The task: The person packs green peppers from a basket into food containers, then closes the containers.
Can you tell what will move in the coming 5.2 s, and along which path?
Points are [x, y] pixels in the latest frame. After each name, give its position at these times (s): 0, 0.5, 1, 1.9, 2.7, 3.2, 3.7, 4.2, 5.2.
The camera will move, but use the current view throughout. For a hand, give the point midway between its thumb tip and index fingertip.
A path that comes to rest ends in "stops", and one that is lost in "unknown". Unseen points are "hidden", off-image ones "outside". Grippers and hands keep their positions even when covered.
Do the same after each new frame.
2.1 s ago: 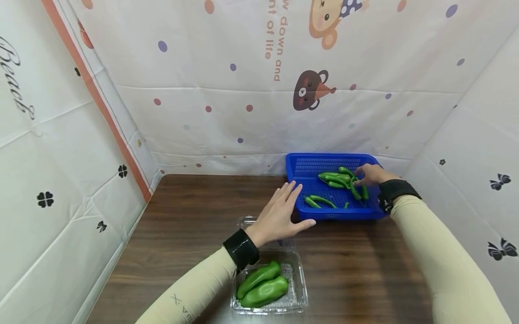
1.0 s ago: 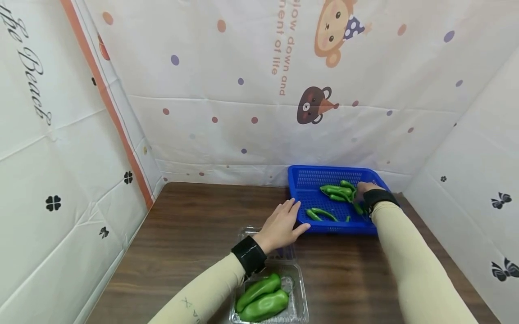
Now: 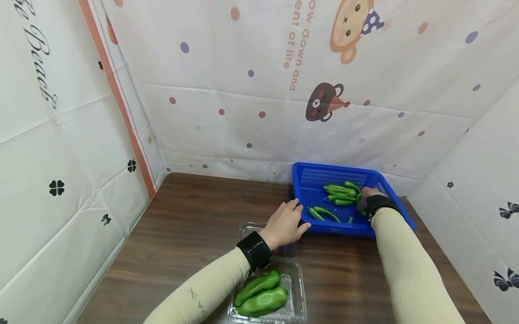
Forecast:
bunch of slender green peppers: [359, 201] [361, 198] [363, 196] [355, 187] [348, 191] [340, 192] [331, 196] [322, 206] [307, 228]
right hand: [366, 209] [367, 205] [368, 201] [360, 194] [354, 198] [345, 200] [333, 203] [323, 211] [306, 233]

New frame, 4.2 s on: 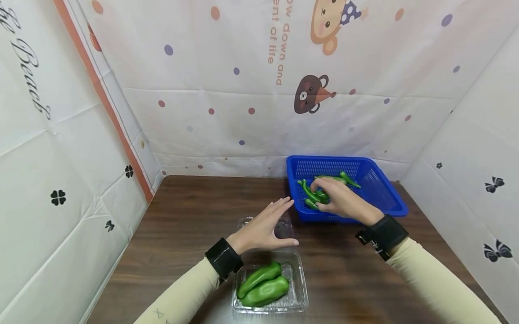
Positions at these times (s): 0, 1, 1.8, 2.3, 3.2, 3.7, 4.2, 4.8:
bunch of slender green peppers: [315, 195] [302, 217] [290, 235] [281, 246] [266, 257] [261, 256] [255, 260] [251, 260]
left hand: [298, 223] [282, 238] [270, 253] [260, 263] [252, 270] [250, 276] [249, 277] unknown
right hand: [316, 200] [300, 222] [292, 242] [284, 253] [268, 264] [264, 264] stops

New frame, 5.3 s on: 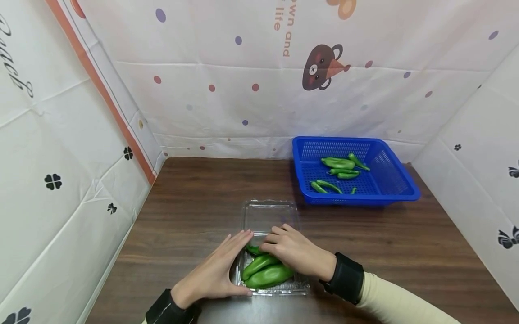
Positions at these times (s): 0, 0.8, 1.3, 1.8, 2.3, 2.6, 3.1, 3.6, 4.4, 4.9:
bunch of slender green peppers: [255, 250] [257, 251] [267, 252] stops
right hand: [268, 255] [267, 256] [267, 252] [284, 222] [311, 182] [327, 168] [338, 165] [343, 170] [342, 174] [344, 177]

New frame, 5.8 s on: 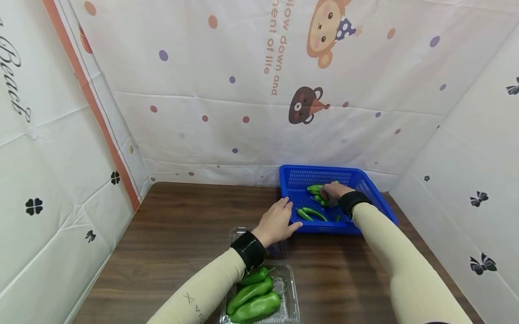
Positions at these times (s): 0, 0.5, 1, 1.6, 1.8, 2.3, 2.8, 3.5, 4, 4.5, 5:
bunch of short green peppers: [321, 198] [322, 198] [321, 197] [322, 198] [322, 198] [325, 197] [329, 198] [337, 204] [343, 212] [348, 219] [343, 226]
left hand: [298, 215] [299, 215] [299, 215] [299, 216] [299, 216] [299, 216] [300, 214] [302, 213] [304, 214] [301, 217] [290, 225]
right hand: [332, 204] [332, 203] [333, 202] [334, 202] [334, 201] [335, 199] [335, 199] [333, 202] [330, 207] [325, 211] [319, 218]

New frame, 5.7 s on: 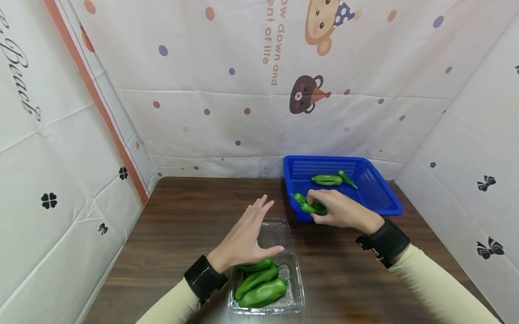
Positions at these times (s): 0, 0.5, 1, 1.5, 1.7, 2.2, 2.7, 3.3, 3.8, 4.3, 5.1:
bunch of short green peppers: [309, 205] [304, 211] [300, 221] [296, 231] [294, 235] [288, 244] [280, 253] [268, 269] [264, 280] [263, 285] [262, 290]
left hand: [280, 226] [270, 237] [262, 247] [256, 257] [254, 260] [251, 264] [248, 267] unknown
right hand: [313, 215] [309, 221] [303, 231] [299, 240] [297, 244] [292, 253] [285, 263] [273, 279] [266, 289] [263, 293] [261, 295]

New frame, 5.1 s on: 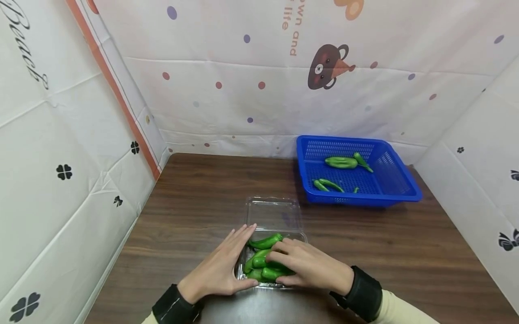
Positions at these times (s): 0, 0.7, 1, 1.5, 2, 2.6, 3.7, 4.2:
left hand: [258, 258] [257, 258] [257, 258] [257, 258] [259, 259] [266, 243] [301, 202] [309, 192]
right hand: [271, 275] [274, 277] [274, 276] [273, 278] [274, 277] [284, 252] [325, 181] [324, 179]

